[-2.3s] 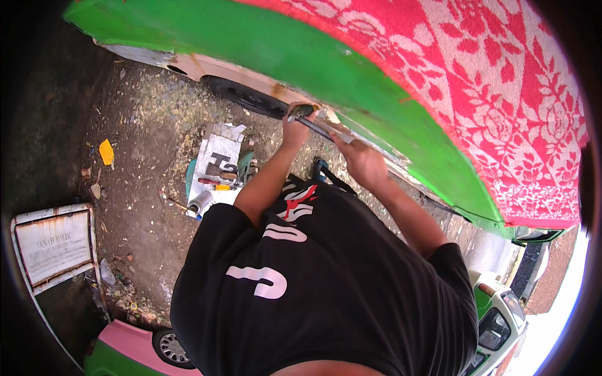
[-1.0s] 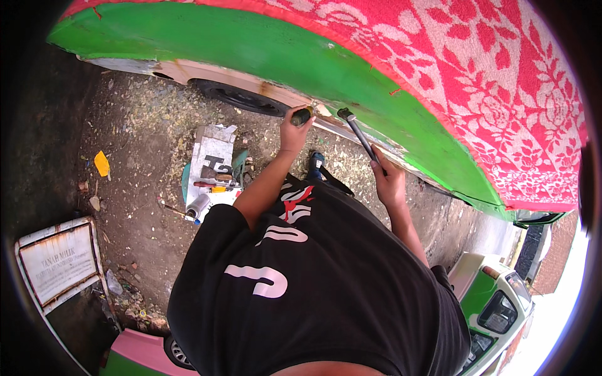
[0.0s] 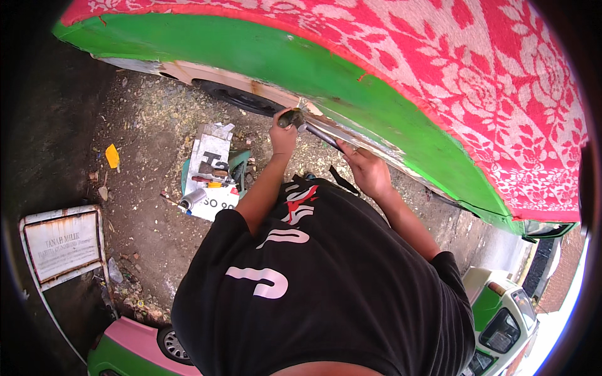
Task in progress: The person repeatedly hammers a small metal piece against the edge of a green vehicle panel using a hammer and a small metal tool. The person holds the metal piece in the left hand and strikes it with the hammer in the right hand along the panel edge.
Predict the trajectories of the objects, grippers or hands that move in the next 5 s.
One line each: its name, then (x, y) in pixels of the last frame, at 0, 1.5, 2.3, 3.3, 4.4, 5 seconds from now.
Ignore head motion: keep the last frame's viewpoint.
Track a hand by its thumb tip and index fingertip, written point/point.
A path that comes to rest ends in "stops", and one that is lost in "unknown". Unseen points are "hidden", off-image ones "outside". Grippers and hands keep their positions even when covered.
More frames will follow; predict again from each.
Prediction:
metal hammer with dark grip: (320, 134) (316, 142) (373, 154) (381, 157) (355, 144) (357, 149)
right hand: (349, 160)/(339, 142) (337, 161)/(340, 150) (369, 172)/(375, 181) (378, 175)/(380, 181) (361, 168)/(364, 157) (365, 170)/(368, 160)

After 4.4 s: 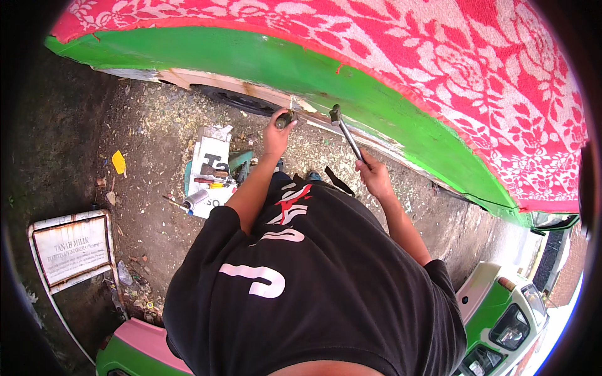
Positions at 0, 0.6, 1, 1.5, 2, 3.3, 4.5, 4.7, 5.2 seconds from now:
metal hammer with dark grip: (349, 138) (352, 143) (351, 142) (286, 123) (326, 122) (283, 116) (279, 115) (280, 114) (267, 111)
chisel with dark green handle: (285, 119) (291, 113) (283, 108) (286, 105) (285, 114) (277, 107) (270, 108) (271, 108) (276, 101)
left hand: (295, 122)/(286, 112) (301, 115)/(293, 105) (294, 109)/(285, 100) (297, 108)/(287, 98) (295, 116)/(286, 106) (287, 109)/(277, 101) (283, 107)/(273, 100) (283, 108)/(273, 101) (288, 102)/(280, 95)
right hand: (356, 163)/(359, 151) (360, 165)/(363, 154) (362, 164)/(364, 154) (321, 142)/(309, 126) (347, 146)/(343, 128) (317, 135)/(301, 119) (308, 134)/(297, 119) (308, 133)/(298, 117) (298, 130)/(285, 116)

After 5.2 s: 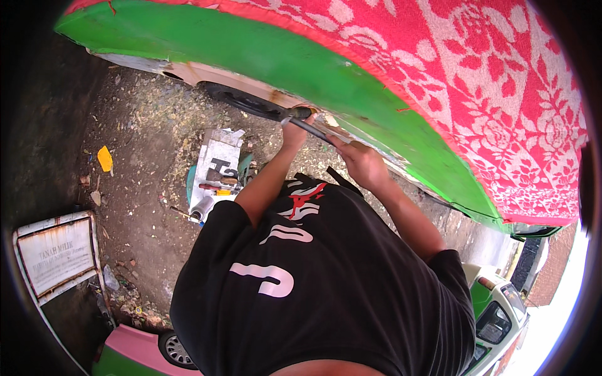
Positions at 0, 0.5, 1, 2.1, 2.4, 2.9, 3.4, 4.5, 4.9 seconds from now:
metal hammer with dark grip: (311, 130) (312, 126) (326, 135) (308, 131) (311, 129) (327, 131) (343, 118) (346, 103) (338, 102)
right hand: (342, 154)/(331, 138) (346, 154)/(328, 137) (351, 161)/(343, 144) (343, 154)/(329, 136) (345, 156)/(330, 138) (348, 156)/(342, 138) (360, 138)/(357, 121) (371, 127)/(362, 109) (364, 121)/(355, 105)

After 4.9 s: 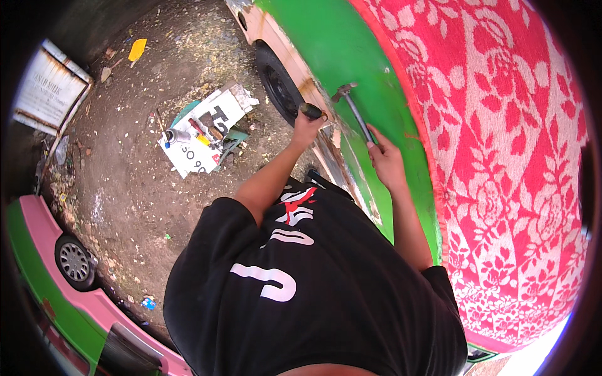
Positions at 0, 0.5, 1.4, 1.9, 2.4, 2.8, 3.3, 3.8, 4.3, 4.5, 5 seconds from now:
metal hammer with dark grip: (357, 116) (330, 109) (339, 105) (343, 104) (349, 106) (339, 106) (313, 97) (323, 95) (319, 92) (318, 88) (331, 87)
chisel with dark green handle: (312, 112) (314, 112) (319, 118) (305, 115) (305, 115) (309, 112) (315, 110) (315, 110) (318, 106) (316, 107) (327, 128)
left hand: (324, 117)/(317, 110) (326, 116)/(317, 109) (324, 121)/(315, 113) (318, 119)/(312, 114) (318, 120)/(312, 112) (321, 119)/(316, 111) (326, 116)/(323, 108) (327, 118)/(323, 110) (328, 117)/(324, 105) (327, 117)/(323, 105) (333, 133)/(330, 124)
right hand: (369, 145)/(369, 128) (353, 128)/(343, 111) (357, 124)/(347, 107) (363, 128)/(357, 110) (367, 131)/(362, 113) (357, 129)/(352, 112) (338, 117)/(328, 103) (348, 107)/(336, 94) (347, 109)/(336, 96) (347, 108)/(336, 93) (353, 111)/(346, 92)

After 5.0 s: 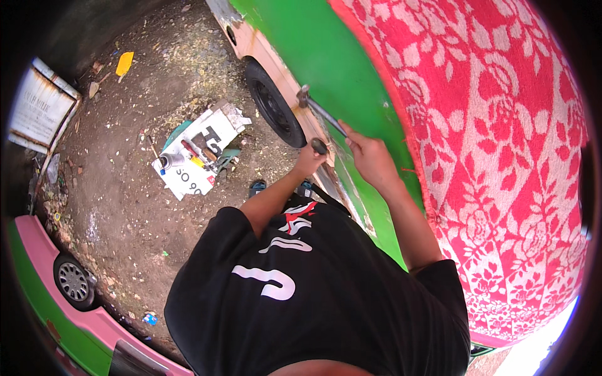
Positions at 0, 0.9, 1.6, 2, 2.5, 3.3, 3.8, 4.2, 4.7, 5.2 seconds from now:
metal hammer with dark grip: (325, 116) (350, 129) (311, 121) (317, 134) (312, 120) (321, 115) (332, 138) (349, 139) (364, 153) (366, 150)
chisel with dark green handle: (320, 147) (307, 136) (310, 135) (311, 134) (309, 132) (308, 131) (317, 143) (306, 137) stops
left hand: (326, 152)/(323, 142) (320, 143)/(313, 135) (321, 141)/(316, 133) (319, 139)/(313, 128) (320, 136)/(313, 129) (320, 139)/(314, 130) (325, 149)/(319, 140) (318, 143)/(311, 134) stops
right hand: (348, 139)/(341, 120) (363, 158)/(362, 140) (339, 153)/(330, 133) (344, 157)/(332, 137) (343, 152)/(331, 133) (346, 148)/(336, 129) (352, 158)/(346, 140) (363, 167)/(366, 159) (371, 181)/(368, 182) (374, 177)/(371, 180)

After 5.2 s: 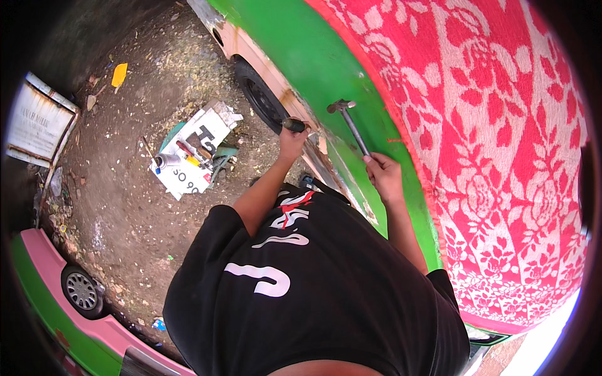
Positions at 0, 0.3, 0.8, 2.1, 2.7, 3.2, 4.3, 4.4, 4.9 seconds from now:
metal hammer with dark grip: (354, 131) (350, 129) (348, 132) (349, 141) (310, 125) (333, 117) (351, 134) stops
right hand: (365, 157)/(363, 162) (363, 157)/(361, 159) (361, 158)/(360, 160) (360, 169)/(360, 178) (330, 146)/(327, 129) (350, 144)/(349, 124) (362, 164)/(363, 149) stops

